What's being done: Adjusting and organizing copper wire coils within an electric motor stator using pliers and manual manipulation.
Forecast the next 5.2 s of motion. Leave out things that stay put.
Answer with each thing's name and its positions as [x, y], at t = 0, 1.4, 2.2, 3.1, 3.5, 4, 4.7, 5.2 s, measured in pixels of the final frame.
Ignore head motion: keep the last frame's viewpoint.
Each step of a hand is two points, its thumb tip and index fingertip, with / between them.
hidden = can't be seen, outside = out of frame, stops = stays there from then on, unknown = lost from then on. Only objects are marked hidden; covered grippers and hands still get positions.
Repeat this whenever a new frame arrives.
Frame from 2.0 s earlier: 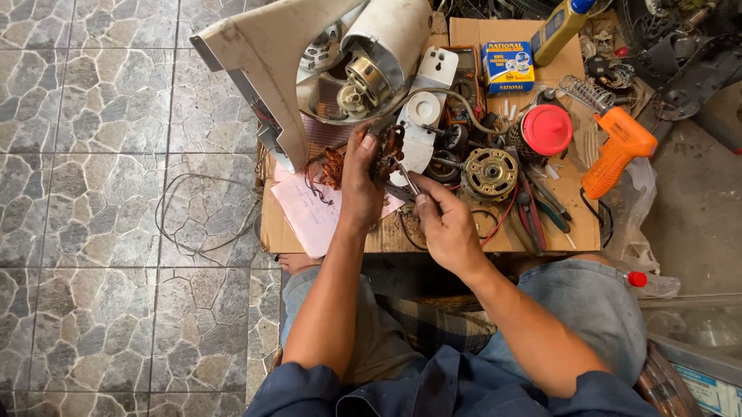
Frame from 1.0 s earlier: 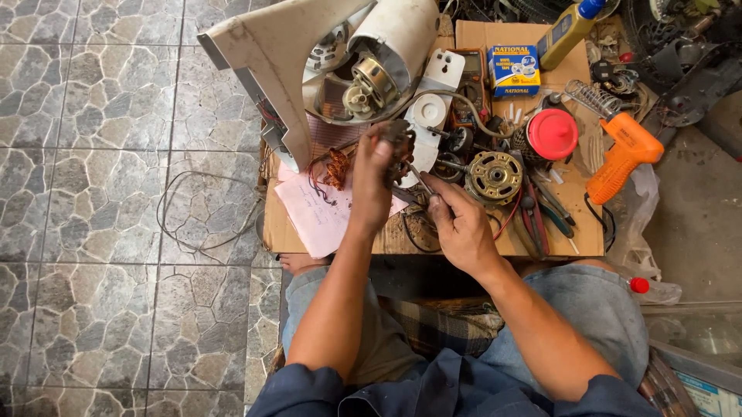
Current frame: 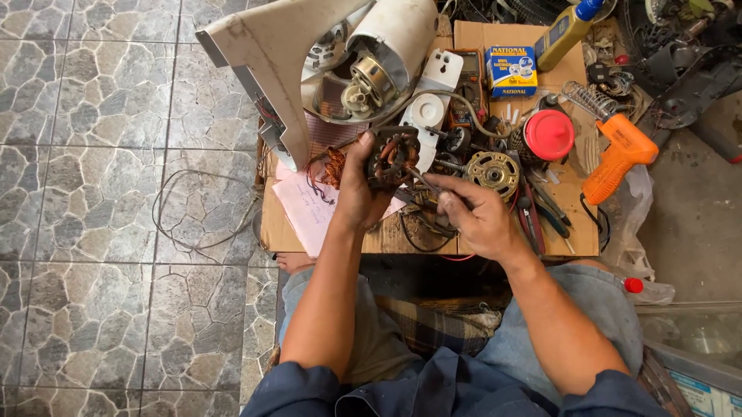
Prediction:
motor stator with copper coils: [393, 158] [411, 160] [414, 161] [390, 156] [393, 160] [390, 155] [405, 158] [408, 163]
thin metal screwdriver: [429, 186] [431, 192] [431, 189] [431, 177] [450, 167] stops
pliers with yellow and black handles: [424, 206] [424, 206] [424, 206] [424, 206] [417, 203] [449, 201] [444, 190] [442, 199]
left hand: [363, 137]/[392, 126] [426, 166]/[416, 138] [426, 169]/[415, 143] [368, 143]/[389, 123] [376, 147]/[395, 127] [377, 148]/[388, 122] [410, 157]/[407, 136] [402, 158]/[410, 137]
right hand: [447, 198]/[430, 180] [444, 207]/[425, 188] [444, 196]/[431, 200] [452, 195]/[438, 179] [428, 226]/[426, 193] [447, 221]/[468, 220] [435, 213]/[455, 208] [442, 202]/[446, 227]

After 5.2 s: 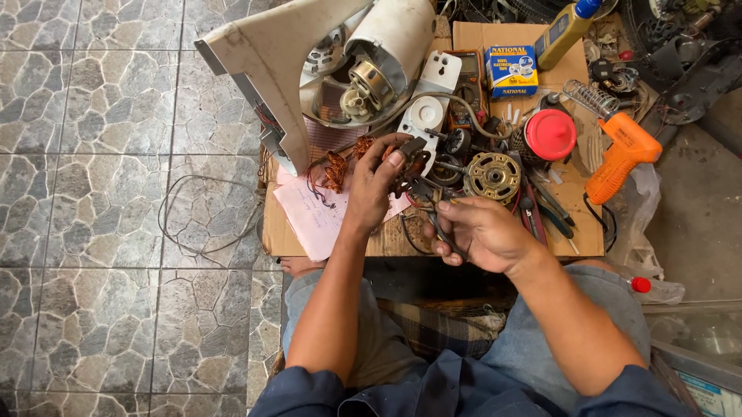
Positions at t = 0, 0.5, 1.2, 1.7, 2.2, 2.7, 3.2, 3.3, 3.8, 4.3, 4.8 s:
pliers with yellow and black handles: [435, 202] [439, 199] [430, 197] [436, 199] [438, 197] [434, 200] [436, 191] [438, 195] [436, 206] [441, 193] [452, 199]
left hand: [400, 159]/[409, 136] [414, 153]/[415, 144] [407, 152]/[405, 142] [389, 149]/[408, 132] [383, 133]/[381, 128] [387, 145]/[387, 131] [392, 139]/[382, 145] [393, 141]/[378, 145] [398, 145]/[397, 135] [390, 135]/[400, 132] [405, 150]/[395, 133]
right hand: [442, 202]/[446, 228] [436, 216]/[451, 224] [435, 224]/[452, 230] [447, 205]/[446, 231] [438, 227]/[444, 221] [443, 212]/[434, 224] [442, 211]/[451, 202] [440, 219]/[452, 213] [451, 209]/[436, 224] [440, 210]/[455, 208] [446, 210]/[451, 211]

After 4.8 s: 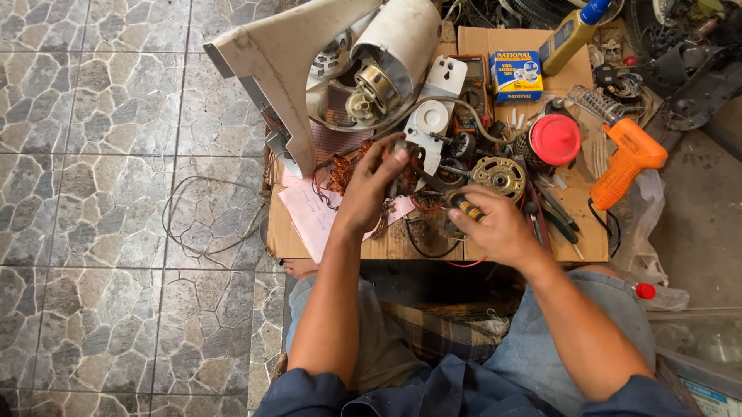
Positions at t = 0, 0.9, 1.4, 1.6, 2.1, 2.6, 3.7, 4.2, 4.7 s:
motor stator with copper coils: [407, 168] [402, 146] [396, 159] [397, 158] [397, 161] [403, 162] stops
left hand: [412, 152]/[401, 135] [362, 129]/[388, 139] [366, 134]/[392, 133] [372, 136]/[396, 135] [378, 133]/[398, 127] [389, 144]/[396, 136] [387, 136]/[397, 134] [389, 145]/[400, 140] [382, 143]/[404, 136]
right hand: [451, 213]/[456, 214] [455, 222]/[457, 211] [458, 231]/[459, 221] [459, 229]/[458, 219] [458, 230]/[460, 223] [454, 226]/[462, 225] [452, 233]/[453, 235] [450, 229]/[449, 224] [464, 225]/[465, 217]

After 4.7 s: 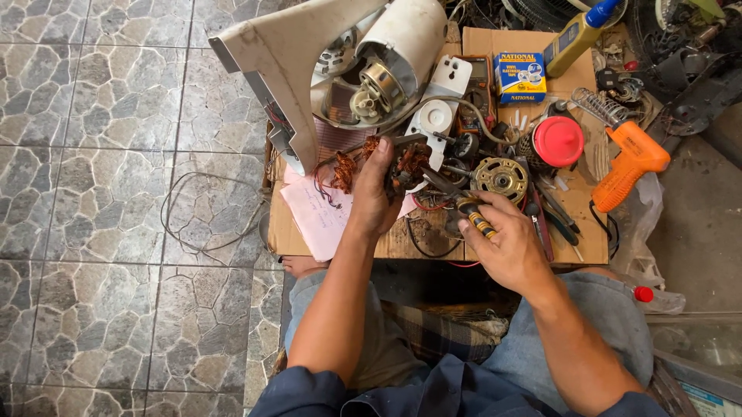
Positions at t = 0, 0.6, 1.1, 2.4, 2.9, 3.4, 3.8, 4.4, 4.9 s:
motor stator with copper coils: [408, 163] [409, 168] [410, 166] [389, 156] [393, 157] [402, 158] [401, 159] [418, 167] [408, 165]
thin metal screwdriver: [457, 170] [457, 170] [457, 170] [438, 173] [418, 189] [420, 187] [416, 187] [433, 193] [420, 198]
pliers with yellow and black handles: [464, 202] [463, 206] [461, 209] [418, 207] stops
left hand: [385, 143]/[406, 137] [401, 120]/[411, 135] [394, 128]/[416, 136] [359, 134]/[382, 132] [374, 140]/[385, 135] [378, 137]/[396, 131] [376, 138]/[396, 128] [419, 148]/[424, 150] [394, 141]/[406, 140]
right hand: [464, 227]/[465, 219] [466, 224]/[478, 217] [463, 228]/[458, 233] [450, 193]/[439, 175] [437, 202]/[423, 183] [434, 198]/[422, 180] [435, 190]/[412, 173] [447, 194]/[434, 181] [441, 198]/[425, 174]

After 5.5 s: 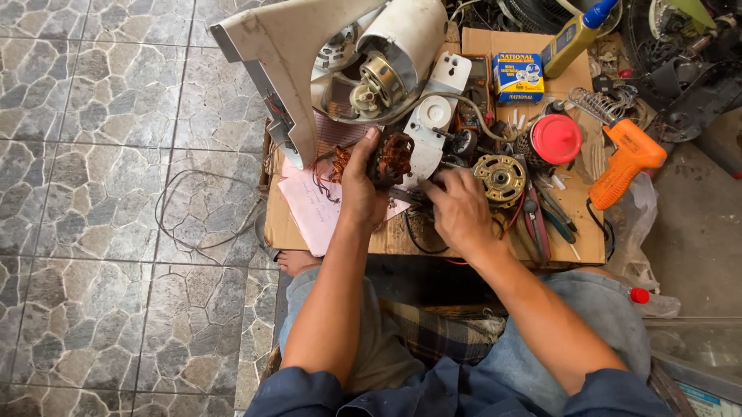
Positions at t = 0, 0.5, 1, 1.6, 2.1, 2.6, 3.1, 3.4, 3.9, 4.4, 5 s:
motor stator with copper coils: [391, 159] [391, 160] [392, 155] [402, 159] [408, 163] [401, 162] [407, 159] [411, 158] [410, 159] [403, 162] [401, 159]
pliers with yellow and black handles: [417, 202] [419, 204] [456, 202] [442, 192] [441, 207] [440, 206] [461, 203] [467, 211] [459, 205] [448, 203] [451, 197]
left hand: [370, 133]/[384, 131] [368, 132]/[386, 132] [368, 138]/[381, 128] [400, 145]/[400, 140] [405, 151]/[411, 142] [378, 128]/[399, 130] [394, 147]/[400, 137] [402, 152]/[410, 130] [399, 152]/[411, 128] [393, 142]/[409, 135] [389, 141]/[398, 138]
right hand: [433, 199]/[426, 189] [428, 226]/[434, 197] [452, 221]/[471, 225] [439, 214]/[455, 211] [454, 203]/[461, 229] [431, 229]/[444, 236] [462, 232]/[457, 227] [482, 225]/[467, 234] [467, 217]/[448, 232] [439, 225]/[447, 231] [448, 224]/[456, 216]

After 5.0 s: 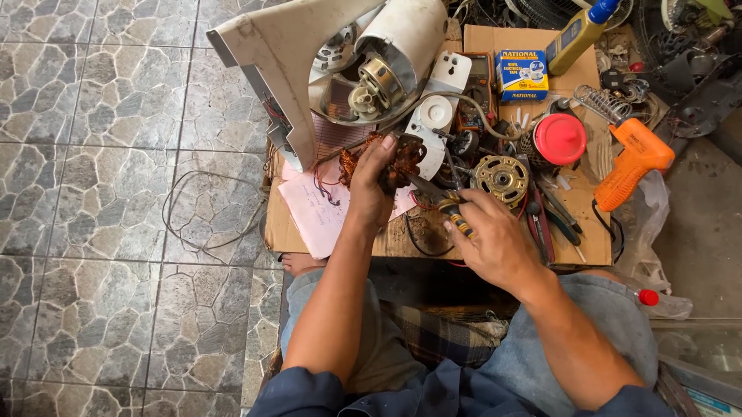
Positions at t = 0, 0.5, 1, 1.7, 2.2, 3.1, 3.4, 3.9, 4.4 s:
pliers with yellow and black handles: [448, 203] [462, 209] [462, 209] [454, 210] [453, 200] [456, 209] [456, 208] [452, 204] [450, 209]
left hand: [388, 143]/[399, 140] [391, 152]/[404, 135] [394, 155]/[409, 136] [374, 129]/[395, 125] [397, 139]/[408, 134] [378, 131]/[394, 131] [379, 128]/[396, 128] [406, 140]/[407, 146] [392, 135]/[413, 140]
right hand: [450, 226]/[458, 218] [471, 229]/[458, 231] [469, 228]/[460, 232] [459, 234]/[463, 222] [467, 211]/[452, 216] [463, 238]/[460, 226] [461, 234]/[459, 225] [458, 233]/[462, 214] [474, 208]/[472, 228]

